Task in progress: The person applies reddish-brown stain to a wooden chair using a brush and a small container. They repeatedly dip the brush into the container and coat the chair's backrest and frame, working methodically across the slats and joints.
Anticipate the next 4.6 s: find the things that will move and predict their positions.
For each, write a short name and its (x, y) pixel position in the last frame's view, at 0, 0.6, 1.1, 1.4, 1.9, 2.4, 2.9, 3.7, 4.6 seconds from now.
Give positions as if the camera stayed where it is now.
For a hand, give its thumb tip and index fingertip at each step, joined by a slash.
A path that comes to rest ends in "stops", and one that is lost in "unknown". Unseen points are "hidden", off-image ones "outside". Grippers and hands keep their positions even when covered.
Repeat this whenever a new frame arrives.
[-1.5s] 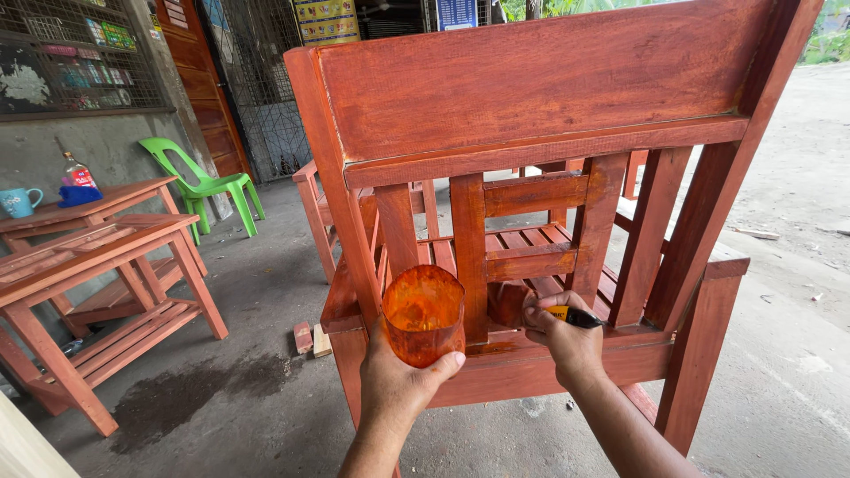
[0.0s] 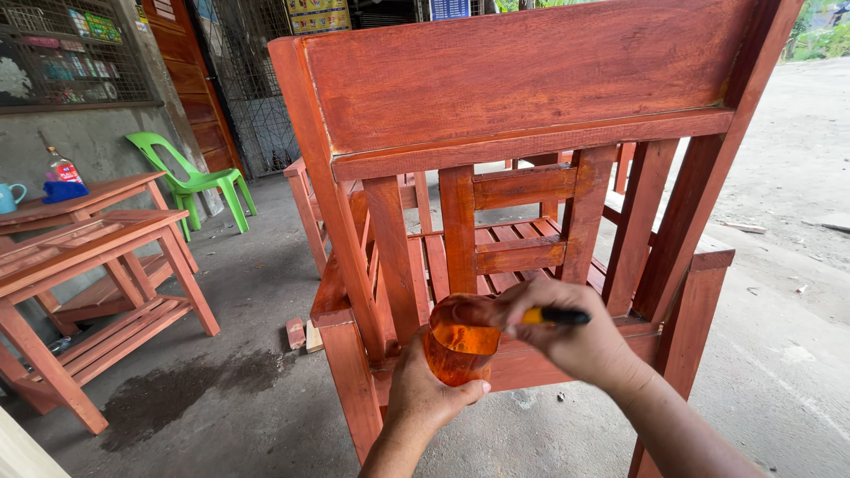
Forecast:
orange-stained plastic cup: (461, 343) (436, 339) (430, 335) (429, 334) (427, 328) (428, 325) (425, 328) (427, 320) (451, 314)
paintbrush with yellow and black handle: (511, 313) (561, 296) (548, 286) (536, 285) (549, 288) (530, 311) (534, 290) (623, 285) (639, 283)
left hand: (487, 388)/(445, 331) (459, 385)/(409, 327) (455, 377)/(405, 319) (454, 377)/(406, 320) (455, 370)/(407, 317) (455, 367)/(409, 314) (451, 369)/(403, 317) (455, 361)/(408, 308) (479, 356)/(434, 306)
right hand: (509, 331)/(508, 324) (571, 288)/(577, 283) (550, 275)/(557, 271) (534, 276)/(548, 271) (545, 279)/(558, 279) (525, 308)/(536, 307) (524, 285)/(536, 284) (616, 291)/(628, 291) (632, 279)/(643, 286)

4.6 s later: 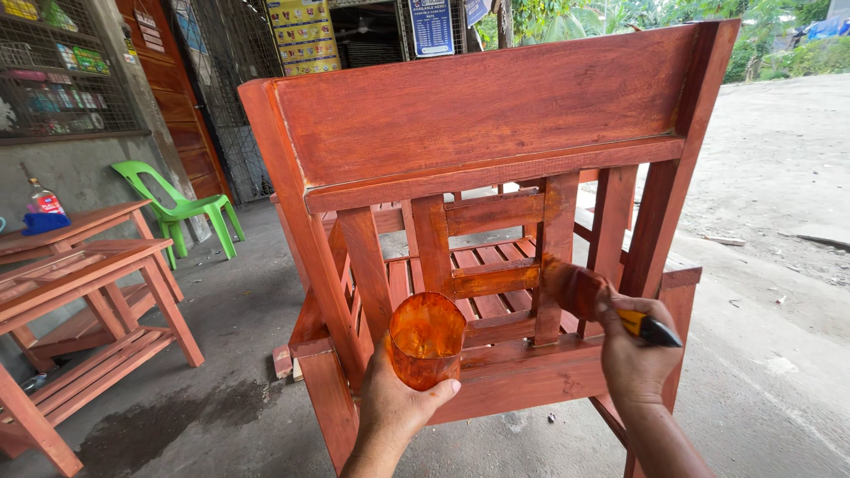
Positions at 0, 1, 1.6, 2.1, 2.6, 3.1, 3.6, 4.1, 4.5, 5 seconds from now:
orange-stained plastic cup: (426, 340) (462, 330) (479, 307) (477, 317) (474, 319) (465, 321) (466, 316) (474, 320) stops
paintbrush with yellow and black handle: (607, 304) (583, 337) (639, 219) (595, 367) (603, 345) (591, 321) (621, 255) (585, 340) (623, 295) (609, 303)
left hand: (454, 382)/(410, 332) (492, 369)/(446, 321) (513, 348)/(467, 304) (512, 359)/(462, 313) (505, 362)/(456, 311) (497, 362)/(448, 313) (500, 357)/(452, 310) (508, 361)/(461, 315) stops
right hand: (600, 300)/(611, 307) (586, 349)/(581, 348) (624, 221)/(632, 231) (601, 393)/(592, 382) (609, 356)/(610, 356) (584, 327)/(579, 329) (631, 282)/(623, 278) (588, 346)/(587, 352) (623, 302)/(629, 304) (615, 318)/(620, 315)

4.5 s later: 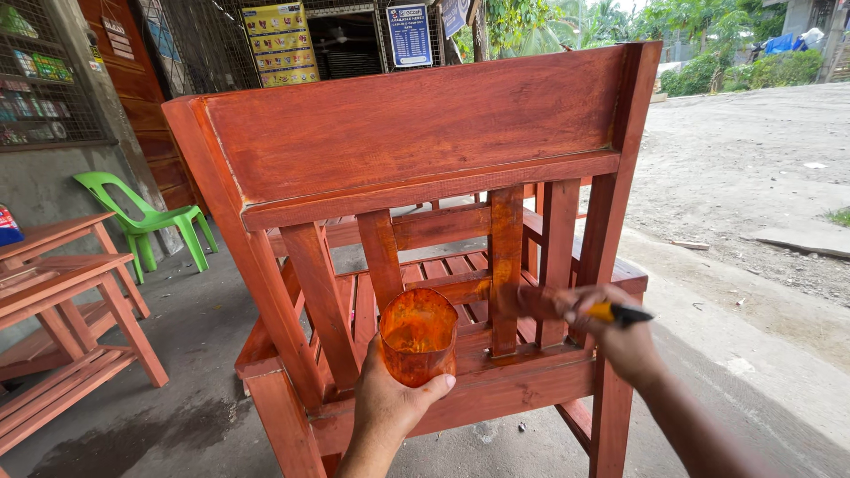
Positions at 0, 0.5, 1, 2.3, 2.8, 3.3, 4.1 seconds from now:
orange-stained plastic cup: (417, 336) (421, 335) (433, 334) (417, 329) (409, 333) (410, 331) (435, 371)
paintbrush with yellow and black handle: (568, 307) (554, 315) (531, 335) (538, 251) (585, 245) (548, 319) (507, 338)
left hand: (449, 377)/(406, 330) (452, 376)/(410, 332) (465, 376)/(423, 330) (449, 369)/(408, 324) (438, 371)/(396, 323) (441, 371)/(399, 325) (454, 422)/(414, 347)
right hand: (568, 314)/(574, 316) (560, 330)/(565, 327) (541, 350)/(541, 344) (527, 278)/(528, 273) (573, 262)/(573, 258) (541, 331)/(542, 339) (514, 360)/(514, 363)

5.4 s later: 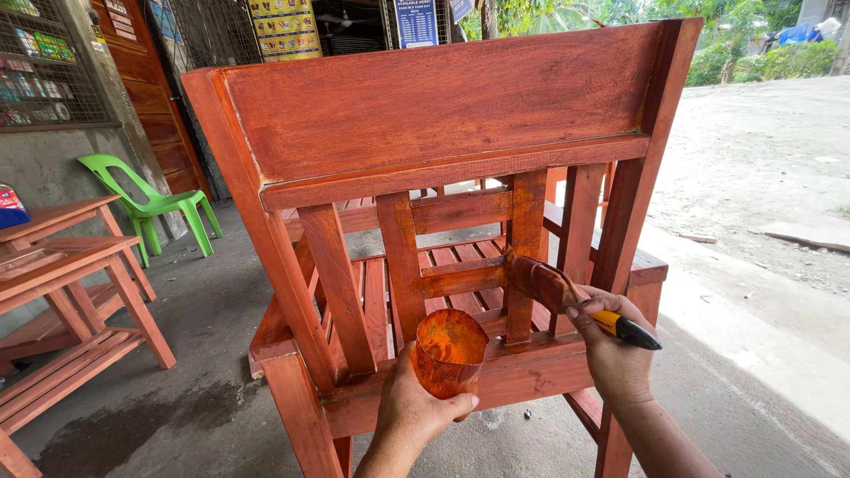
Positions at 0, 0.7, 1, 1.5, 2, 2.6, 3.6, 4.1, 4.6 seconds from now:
orange-stained plastic cup: (449, 355) (423, 346) (419, 349) (419, 349) (397, 351) (349, 360) (353, 359) (341, 361) (345, 363)
paintbrush with yellow and black handle: (575, 300) (547, 323) (553, 318) (537, 323) (560, 326) (439, 346) (497, 362) (441, 395) (550, 357)
left hand: (472, 401)/(419, 343) (447, 390)/(402, 339) (444, 392)/(402, 341) (442, 392)/(400, 341) (423, 393)/(383, 342) (379, 401)/(336, 356) (382, 401)/(341, 356) (369, 404)/(330, 357) (373, 406)/(334, 358)
right hand: (573, 309)/(582, 314) (537, 335)/(543, 337) (543, 324)/(548, 325) (525, 339)/(533, 334) (543, 348)/(551, 345) (427, 364)/(436, 357) (478, 377)/(487, 376) (435, 410)/(437, 404) (545, 366)/(548, 366)

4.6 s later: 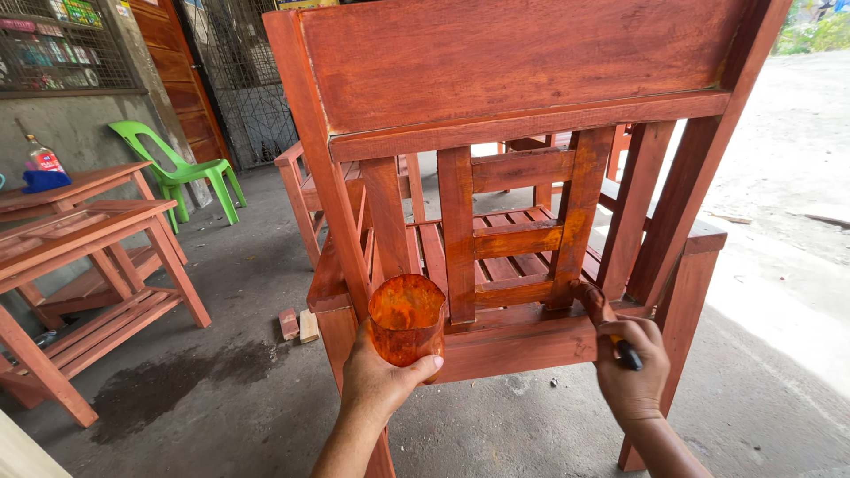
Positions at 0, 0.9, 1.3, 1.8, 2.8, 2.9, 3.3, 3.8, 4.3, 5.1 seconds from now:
orange-stained plastic cup: (406, 320) (387, 321) (395, 319) (391, 318) (400, 353) (404, 353) (407, 348) (393, 341) (389, 339) (356, 339)
paintbrush with yellow and black handle: (604, 323) (518, 323) (508, 325) (487, 324) (414, 346) (411, 360) (422, 337) (510, 307) (483, 323) (500, 317)
left hand: (435, 360)/(394, 315) (419, 360)/(377, 317) (425, 359)/(380, 316) (419, 355)/(381, 311) (427, 403)/(372, 326) (431, 403)/(376, 322) (434, 392)/(391, 333) (420, 385)/(367, 335) (414, 381)/(369, 334) (383, 380)/(339, 334)
right hand: (598, 331)/(602, 331) (521, 333)/(524, 331) (507, 333)/(504, 335) (494, 333)/(491, 333) (426, 360)/(421, 361) (418, 369)/(413, 375) (438, 343)/(435, 347) (509, 318)/(516, 318) (485, 329)/(487, 335) (506, 320)/(506, 322)

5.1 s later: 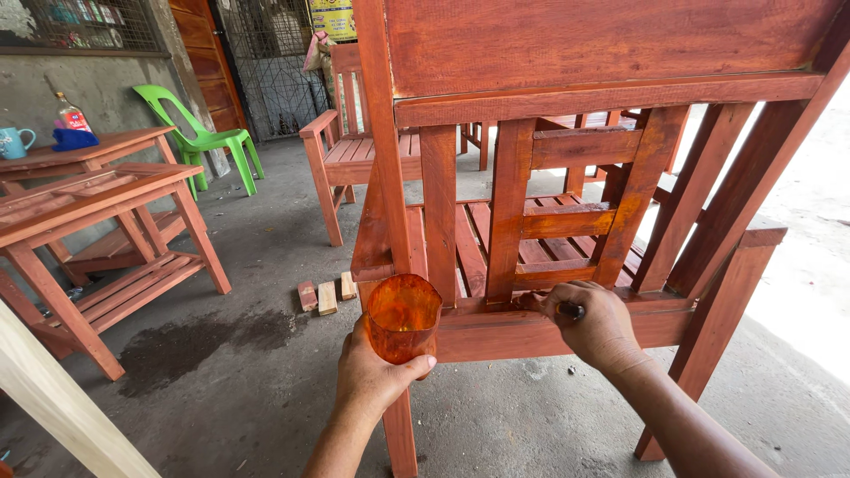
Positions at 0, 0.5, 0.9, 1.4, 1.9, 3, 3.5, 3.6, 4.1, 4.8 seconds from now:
orange-stained plastic cup: (402, 317) (390, 315) (374, 319) (368, 320) (355, 318) (416, 307) (376, 310) (369, 311) (362, 310) (370, 309)
paintbrush with yellow and black handle: (546, 305) (466, 312) (460, 311) (439, 319) (439, 319) (639, 334) (500, 349) (462, 352) (501, 341) (437, 365)
left hand: (429, 359)/(384, 311) (420, 357)/(375, 307) (402, 361)/(354, 311) (397, 361)/(353, 312) (384, 360)/(340, 311) (445, 350)/(406, 304) (408, 353)/(364, 305) (401, 353)/(359, 311) (393, 350)/(354, 304) (403, 351)/(362, 304)
right hand: (552, 308)/(552, 311) (469, 317)/(470, 324) (475, 315)/(468, 317) (440, 324)/(438, 329) (448, 330)/(444, 329) (639, 340)/(640, 343) (490, 361)/(483, 362) (456, 367)/(448, 365) (487, 338)/(490, 342) (437, 388)/(424, 383)

